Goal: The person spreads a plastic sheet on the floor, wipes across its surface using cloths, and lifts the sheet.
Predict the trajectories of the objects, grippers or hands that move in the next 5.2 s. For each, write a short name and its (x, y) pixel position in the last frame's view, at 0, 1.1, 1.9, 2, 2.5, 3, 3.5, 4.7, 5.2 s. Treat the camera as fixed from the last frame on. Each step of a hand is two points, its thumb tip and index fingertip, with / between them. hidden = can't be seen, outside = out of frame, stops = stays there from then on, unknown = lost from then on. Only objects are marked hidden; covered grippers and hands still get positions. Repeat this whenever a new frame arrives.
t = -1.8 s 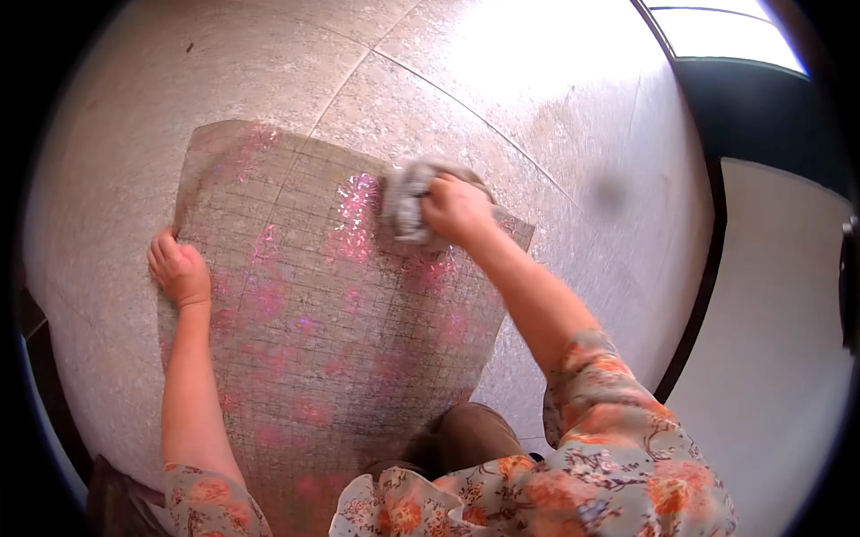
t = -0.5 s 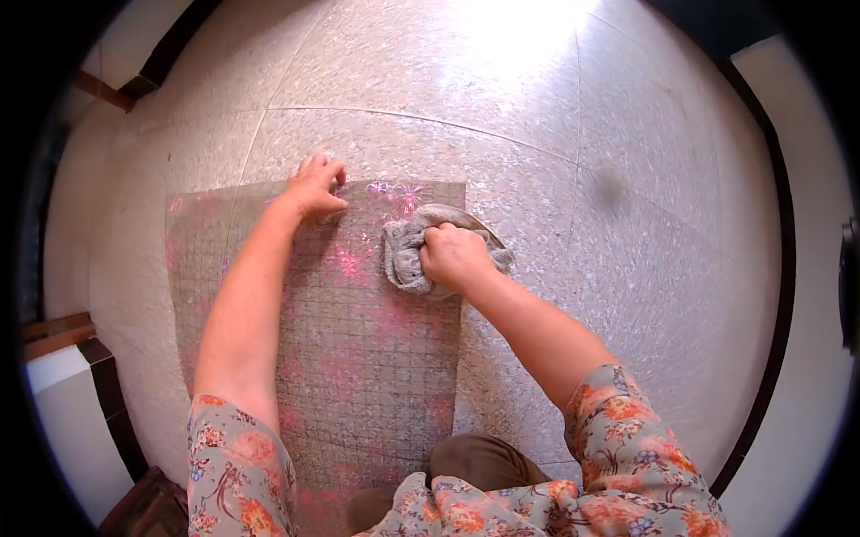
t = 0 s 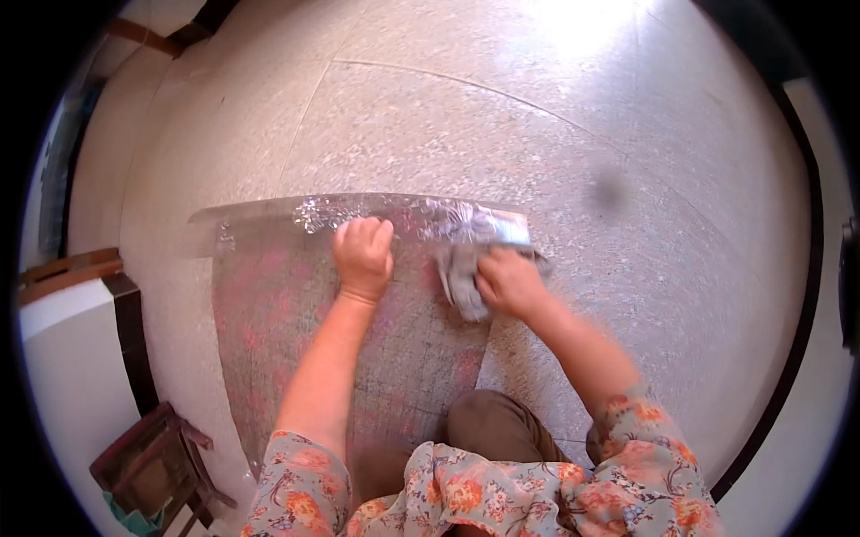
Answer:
clear plastic sheet with floral pattern: (352, 356) (348, 355) (334, 341) (333, 337) (334, 347) (326, 347) (329, 340) (347, 327) (357, 344)
grey wiping cloth: (477, 278) (391, 276) (337, 279) (368, 285) (265, 267) (289, 271) (288, 264) (451, 263) (336, 247)
left hand: (387, 235)/(390, 225) (302, 285)/(293, 260) (274, 303)/(257, 284) (268, 327)/(250, 311) (270, 342)/(250, 325) (250, 291)/(232, 276) (252, 281)/(234, 267) (251, 277)/(239, 254) (250, 276)/(239, 252)
right hand: (483, 276)/(492, 275) (345, 288)/(328, 272) (313, 286)/(296, 273) (353, 291)/(331, 276) (232, 269)/(221, 264) (269, 276)/(257, 269) (268, 276)/(256, 266) (447, 258)/(425, 241) (294, 266)/(283, 255)

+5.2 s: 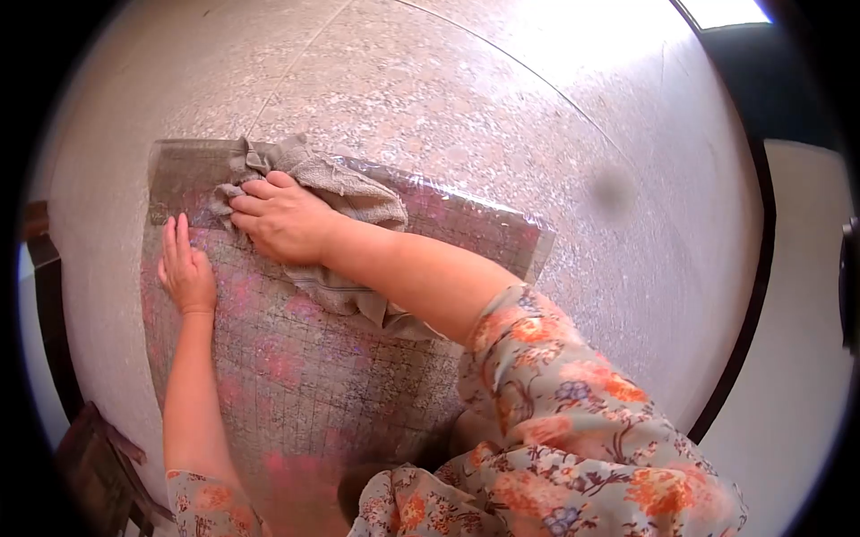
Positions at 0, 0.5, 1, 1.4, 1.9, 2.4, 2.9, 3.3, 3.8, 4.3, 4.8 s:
clear plastic sheet with floral pattern: (316, 342) (325, 333) (318, 333) (306, 324) (306, 309) stops
grey wiping cloth: (329, 222) (546, 319) (399, 302) (362, 263) (383, 293) (387, 193) (340, 199) (239, 239) (215, 162) (249, 227) (271, 349)
left hand: (192, 250)/(182, 214) (191, 250)/(182, 213) (192, 250)/(175, 215) (192, 248)/(165, 224) (193, 248)/(174, 222) (194, 247)/(174, 225) (226, 409)/(199, 403) (226, 419)/(201, 412) (232, 418)/(210, 410) (228, 417)/(203, 412) (307, 500)/(283, 498)
right hand: (266, 242)/(251, 225) (547, 300)/(534, 280) (387, 347)/(362, 311) (329, 271)/(304, 239) (371, 314)/(346, 280) (352, 166)/(346, 129) (312, 172)/(297, 138) (226, 244)/(209, 208) (194, 144)/(175, 129) (227, 214)/(204, 193) (246, 345)/(219, 335)

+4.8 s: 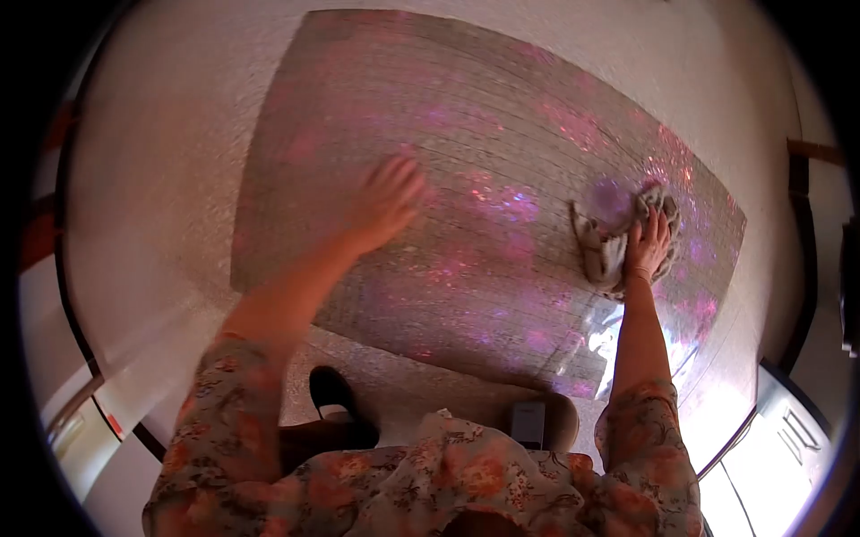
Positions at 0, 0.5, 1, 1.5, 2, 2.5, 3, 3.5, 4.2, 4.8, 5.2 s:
clear plastic sheet with floral pattern: (484, 201) (466, 188) (455, 181) (457, 194) (527, 193) (564, 174) (554, 186) stops
grey wiping cloth: (629, 242) (370, 268) (413, 222) (315, 357) (363, 363) (452, 272) (466, 219) (450, 209) (613, 284) (588, 334) (572, 352)
left hand: (414, 204)/(421, 167) (236, 304)/(231, 273) (244, 279)/(232, 257) (232, 274)/(236, 278) (187, 158)/(218, 156) (400, 207)/(402, 167) (396, 215)/(395, 176) (394, 218)/(394, 182) (396, 216)/(396, 178) (395, 216)/(396, 177) (403, 215)/(406, 181)
right hand: (637, 220)/(654, 204) (355, 283)/(344, 250) (422, 199)/(418, 163) (320, 359)/(298, 352) (364, 335)/(368, 298) (501, 267)/(496, 264) (451, 231)/(458, 202) (434, 216)/(422, 192) (619, 270)/(629, 254) (568, 346)/(571, 324) (562, 335)/(585, 320)

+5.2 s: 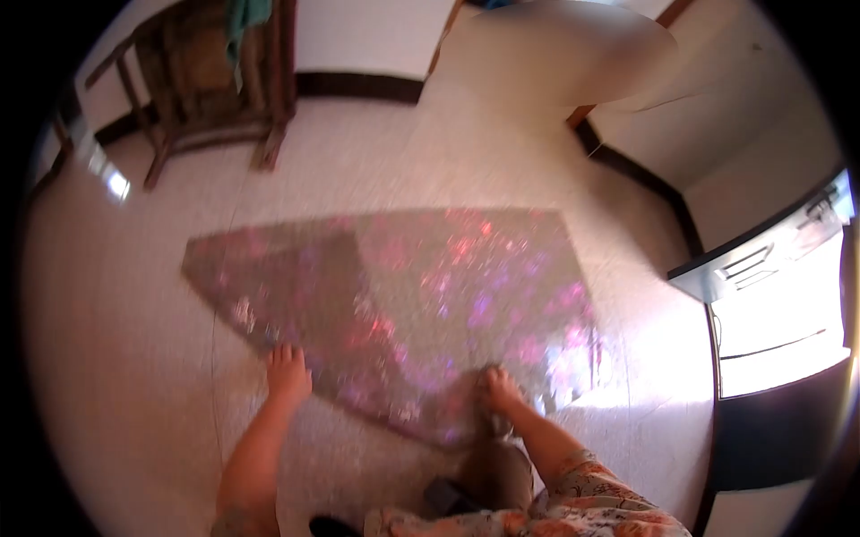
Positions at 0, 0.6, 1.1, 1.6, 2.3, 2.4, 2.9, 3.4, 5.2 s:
clear plastic sheet with floral pattern: (417, 309) (417, 309) (416, 308) (409, 318) (408, 322) (399, 332) (372, 340) (360, 332) outside
grey wiping cloth: (494, 400) (488, 396) (422, 406) (477, 405) (471, 402) (473, 404) (474, 406) (483, 409) (628, 451)
left hand: (312, 373)/(303, 348) (440, 381)/(441, 378) (397, 360)/(415, 361) (414, 408)/(430, 392) (346, 444)/(345, 437) (335, 450)/(333, 442) (363, 477)/(361, 471) (336, 441)/(333, 439) unknown
right hand: (477, 394)/(486, 373) (474, 389)/(482, 374) (410, 401)/(411, 380) (494, 397)/(501, 380) (493, 397)/(500, 379) (493, 398)/(500, 378) (492, 400)/(497, 382) (495, 396)/(496, 382) (657, 487)/(659, 431)

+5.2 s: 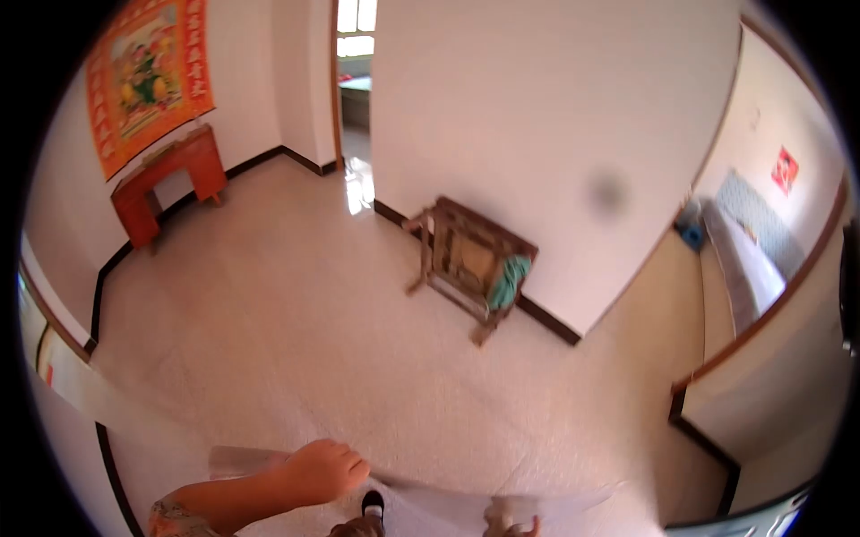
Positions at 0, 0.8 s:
clear plastic sheet with floral pattern: (423, 510) (285, 370)
grey wiping cloth: (508, 518) (388, 380)
left hand: (353, 476)/(353, 474) (205, 311)/(204, 311)
right hand: outside/(522, 524) (384, 360)/(388, 358)

